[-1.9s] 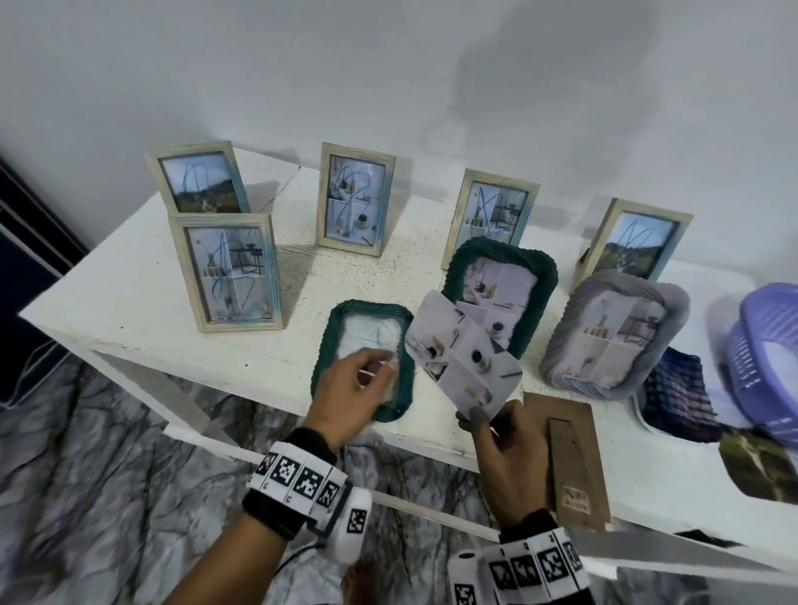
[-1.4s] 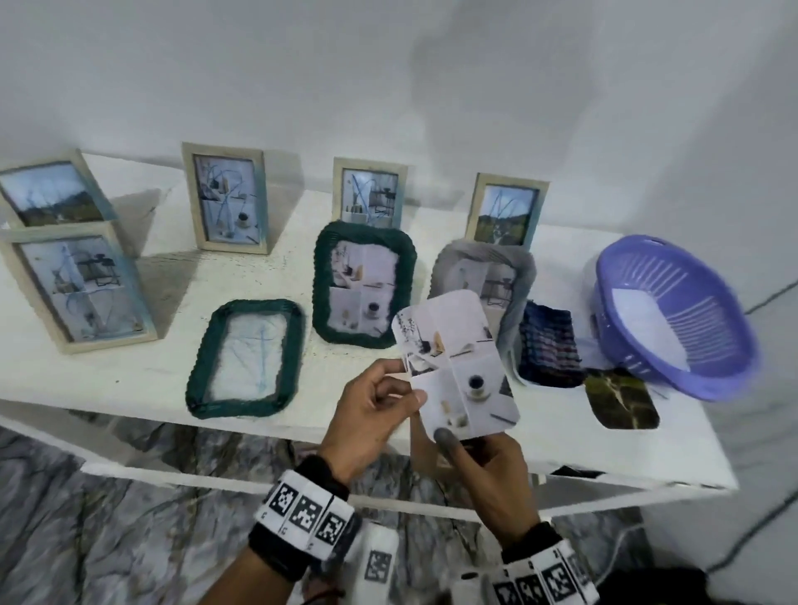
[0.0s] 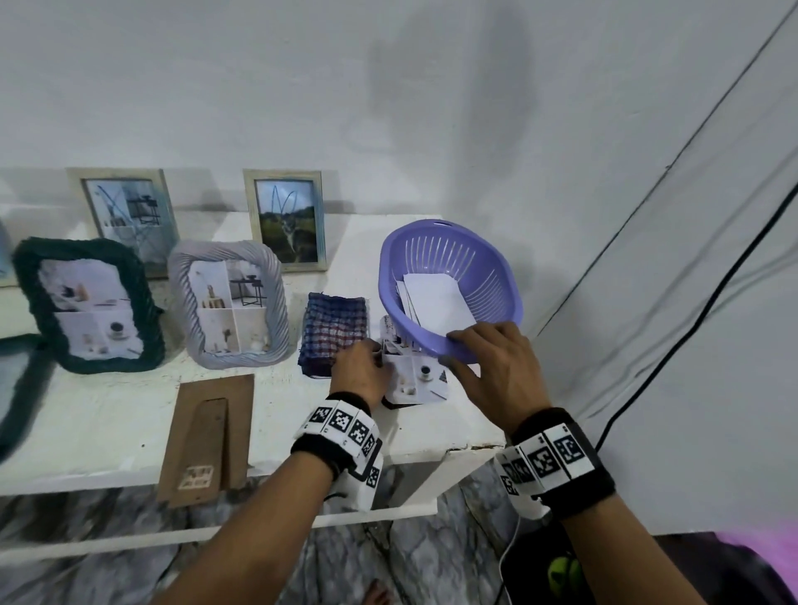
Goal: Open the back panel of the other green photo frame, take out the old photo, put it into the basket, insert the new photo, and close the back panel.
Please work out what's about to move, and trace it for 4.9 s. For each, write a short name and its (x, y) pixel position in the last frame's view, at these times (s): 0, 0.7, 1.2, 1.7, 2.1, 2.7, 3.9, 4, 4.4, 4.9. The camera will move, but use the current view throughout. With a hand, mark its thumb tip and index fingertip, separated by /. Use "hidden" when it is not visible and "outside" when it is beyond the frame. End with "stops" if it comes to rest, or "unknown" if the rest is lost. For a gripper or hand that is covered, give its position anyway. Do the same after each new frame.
green woven photo frame: (12, 389) (12, 389) (12, 389) (12, 389) (12, 389) (12, 389) (29, 403) stops
landscape photo with white back: (439, 306) (439, 306) (435, 312) (432, 310) (433, 289) (279, 283) outside outside outside outside
purple plastic basket: (449, 289) (440, 302) (446, 310) (449, 309) (448, 305) (435, 295) stops
left hand: (389, 362)/(384, 364) (386, 316)/(370, 296) (385, 321)/(371, 297) (385, 320)/(372, 295) (382, 317)/(371, 295) (273, 297)/(275, 273) outside outside outside outside
right hand: (445, 359)/(454, 344) (433, 283)/(435, 273) (420, 321)/(431, 284) (419, 268)/(418, 241) (450, 242)/(439, 240) (348, 228)/(327, 218) outside/(11, 393) (0, 399)/(16, 399) outside/(20, 394) (47, 403)/(65, 379)

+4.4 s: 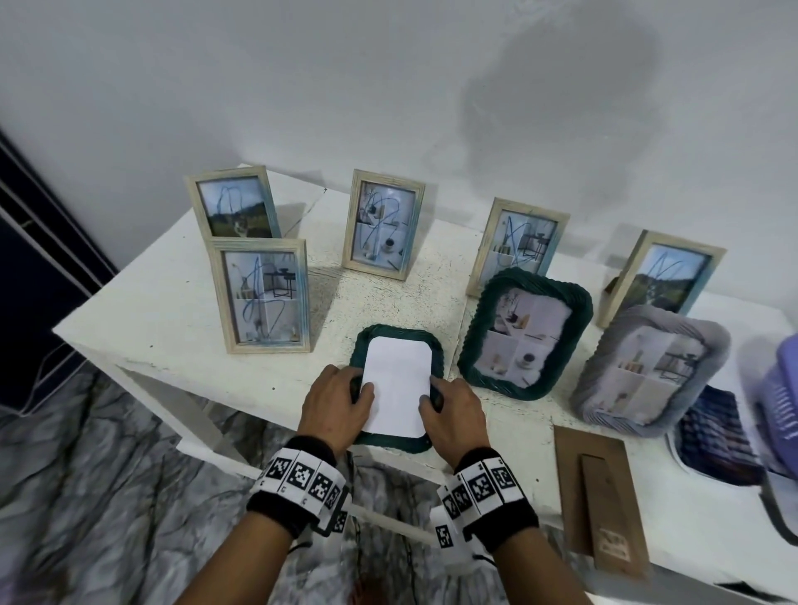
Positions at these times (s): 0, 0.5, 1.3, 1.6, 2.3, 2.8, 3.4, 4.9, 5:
green woven photo frame: (395, 387) (391, 384) (405, 399) (401, 400) (408, 402) stops
landscape photo with white back: (397, 385) (403, 403) (403, 403) (403, 403) hidden hidden hidden hidden hidden
brown back panel with stand: (600, 498) (600, 498) (539, 474) (450, 435) (406, 407) stops
left hand: (368, 380)/(361, 372) (349, 385)/(348, 366) (356, 410)/(364, 389) (382, 413)/(373, 385) (369, 410)/(373, 389) (370, 411)/(372, 389) (366, 419)/(372, 386) (380, 422)/(375, 388) (380, 423)/(374, 387)
right hand: (428, 392)/(428, 387) (479, 413)/(484, 392) (524, 466)/(561, 459) (436, 422)/(473, 402) (392, 394)/(430, 375) (389, 392)/(427, 377) (409, 390)/(427, 395) (404, 431)/(418, 402) (404, 433)/(419, 402)

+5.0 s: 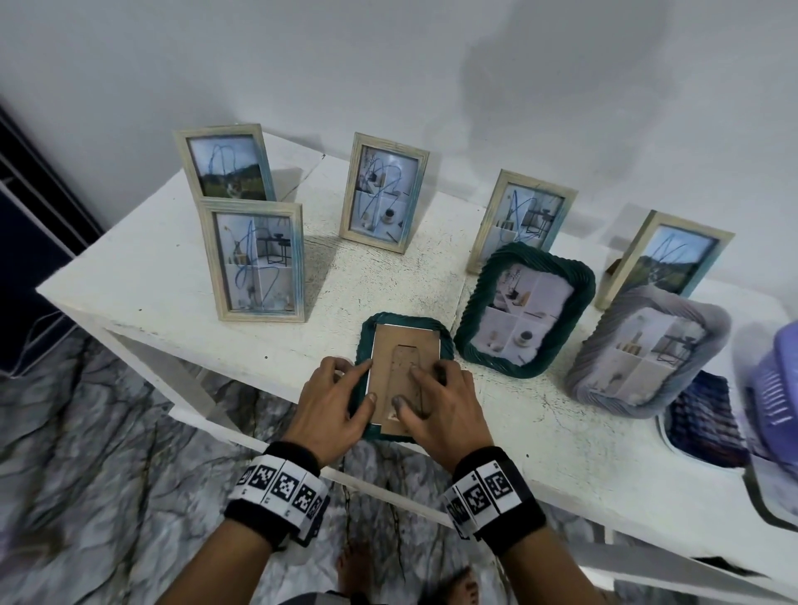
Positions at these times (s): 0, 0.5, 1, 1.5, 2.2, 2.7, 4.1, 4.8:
green woven photo frame: (404, 377) (405, 377) (404, 379) (405, 379) (404, 378) (404, 379) (402, 379) (392, 394)
brown back panel with stand: (404, 379) (405, 380) (404, 380) (404, 381) (404, 381) (404, 381) (402, 382) (394, 396)
left hand: (373, 395)/(369, 359) (392, 394)/(393, 370) (405, 409)/(392, 374) (404, 409)/(392, 374) (405, 410)/(391, 374) (404, 410)/(391, 374) (358, 427)/(358, 418) (394, 387)/(394, 347)
right hand: (397, 406)/(414, 376) (446, 444)/(437, 427) (438, 442)/(439, 432) (440, 436)/(449, 432) (440, 434)/(436, 425) (439, 436)/(440, 424) (412, 454)/(416, 418) (405, 469)/(406, 433)

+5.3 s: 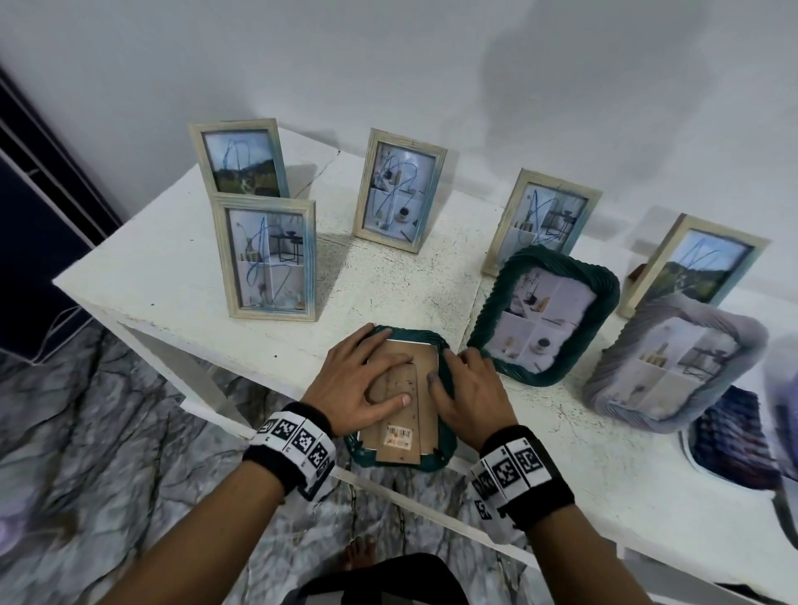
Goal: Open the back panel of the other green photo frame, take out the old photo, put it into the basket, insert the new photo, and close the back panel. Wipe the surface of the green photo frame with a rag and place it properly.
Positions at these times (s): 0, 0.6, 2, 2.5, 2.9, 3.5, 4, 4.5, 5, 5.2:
green woven photo frame: (401, 398) (401, 399) (400, 400) (399, 399) (401, 399) (416, 380) (402, 382) (400, 391) (395, 388) (393, 388)
landscape photo with white back: hidden hidden hidden hidden hidden (411, 375) (403, 378) (400, 387) stops
blue checkered rag: (732, 437) (732, 437) (732, 437) (732, 437) (732, 437) (732, 437) (732, 437) (732, 437) (724, 416) (718, 413)
left hand: (406, 397)/(409, 355) (406, 396)/(408, 354) (382, 356)/(371, 340) (386, 360)/(369, 347) (352, 378)/(348, 372) (382, 361)/(393, 350) (366, 367)/(362, 341) (373, 365)/(363, 350) (364, 361)/(362, 356) (364, 362)/(362, 357)
right hand: (432, 373)/(442, 362) (445, 375)/(436, 344) (417, 397)/(422, 364) (416, 396)/(421, 364) (414, 401)/(417, 384) (443, 366)/(433, 351) (445, 379)/(445, 366) (492, 411)/(489, 403) (710, 424)/(737, 414) (697, 423)/(718, 413)

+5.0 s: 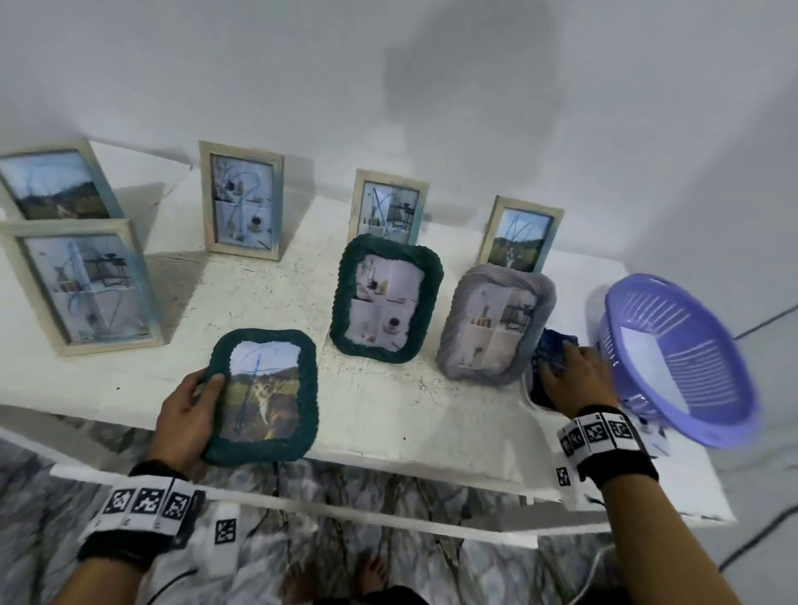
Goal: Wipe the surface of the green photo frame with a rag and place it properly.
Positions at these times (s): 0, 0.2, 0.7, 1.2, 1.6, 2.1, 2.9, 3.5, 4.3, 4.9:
landscape photo with white back: (262, 390) (260, 391) (266, 393) (263, 402) (244, 410) (243, 414) (243, 411) (254, 374) (256, 381) (255, 397)
blue checkered rag: (552, 359) (552, 358) (577, 366) (269, 352) (246, 358) (229, 368) (229, 358) (233, 419) (240, 425) (279, 373)
left hand: (219, 374)/(223, 370) (218, 375)/(221, 371) (228, 374)/(218, 355) (234, 379)/(218, 364) (241, 475)/(221, 359) (246, 469)/(221, 357) stops
right hand: (542, 368)/(563, 356) (537, 370)/(553, 359) (571, 373)/(578, 385) (276, 377)/(288, 360) (260, 382)/(263, 363) (260, 393)/(251, 379) (259, 380)/(260, 372) (274, 435)/(258, 427) (276, 444)/(267, 439) (305, 402)/(306, 387)

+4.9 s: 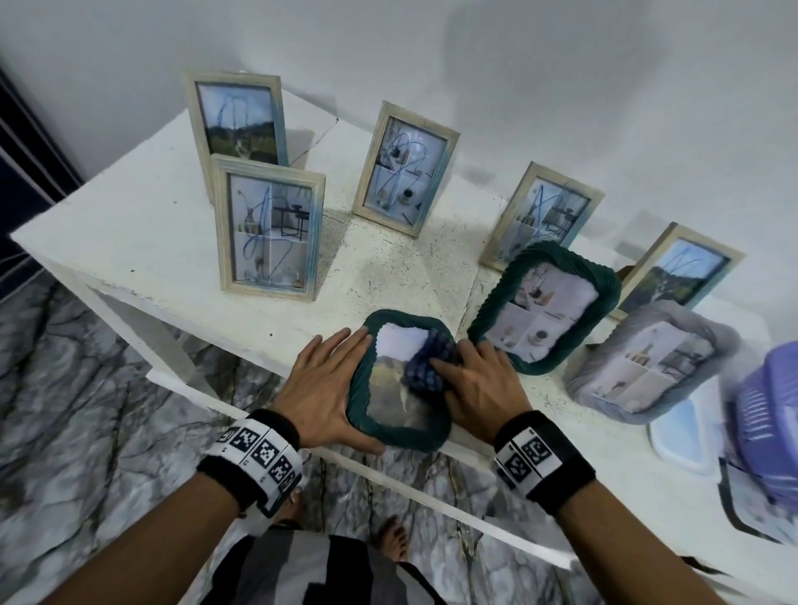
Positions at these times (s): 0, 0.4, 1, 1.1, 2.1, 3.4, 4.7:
green woven photo frame: (403, 379) (399, 380) (399, 376) (398, 376) (407, 378) (446, 366) (416, 272)
landscape photo with white back: (400, 378) (393, 387) (393, 378) (394, 358) (408, 374) (440, 354) (412, 269)
blue checkered rag: (430, 362) (390, 359) (414, 345) (397, 373) (516, 411) (703, 435) (703, 435)
left hand: (389, 448)/(370, 329) (388, 448)/(372, 331) (385, 444)/(367, 328) (385, 444)/(368, 330) (387, 440)/(379, 330) (481, 394)/(408, 308) (408, 285)/(359, 219)
right hand: (446, 395)/(439, 377) (407, 390)/(394, 366) (427, 379)/(424, 362) (412, 406)/(400, 385) (531, 441)/(513, 402) (553, 419)/(544, 403) (478, 215)/(430, 232)

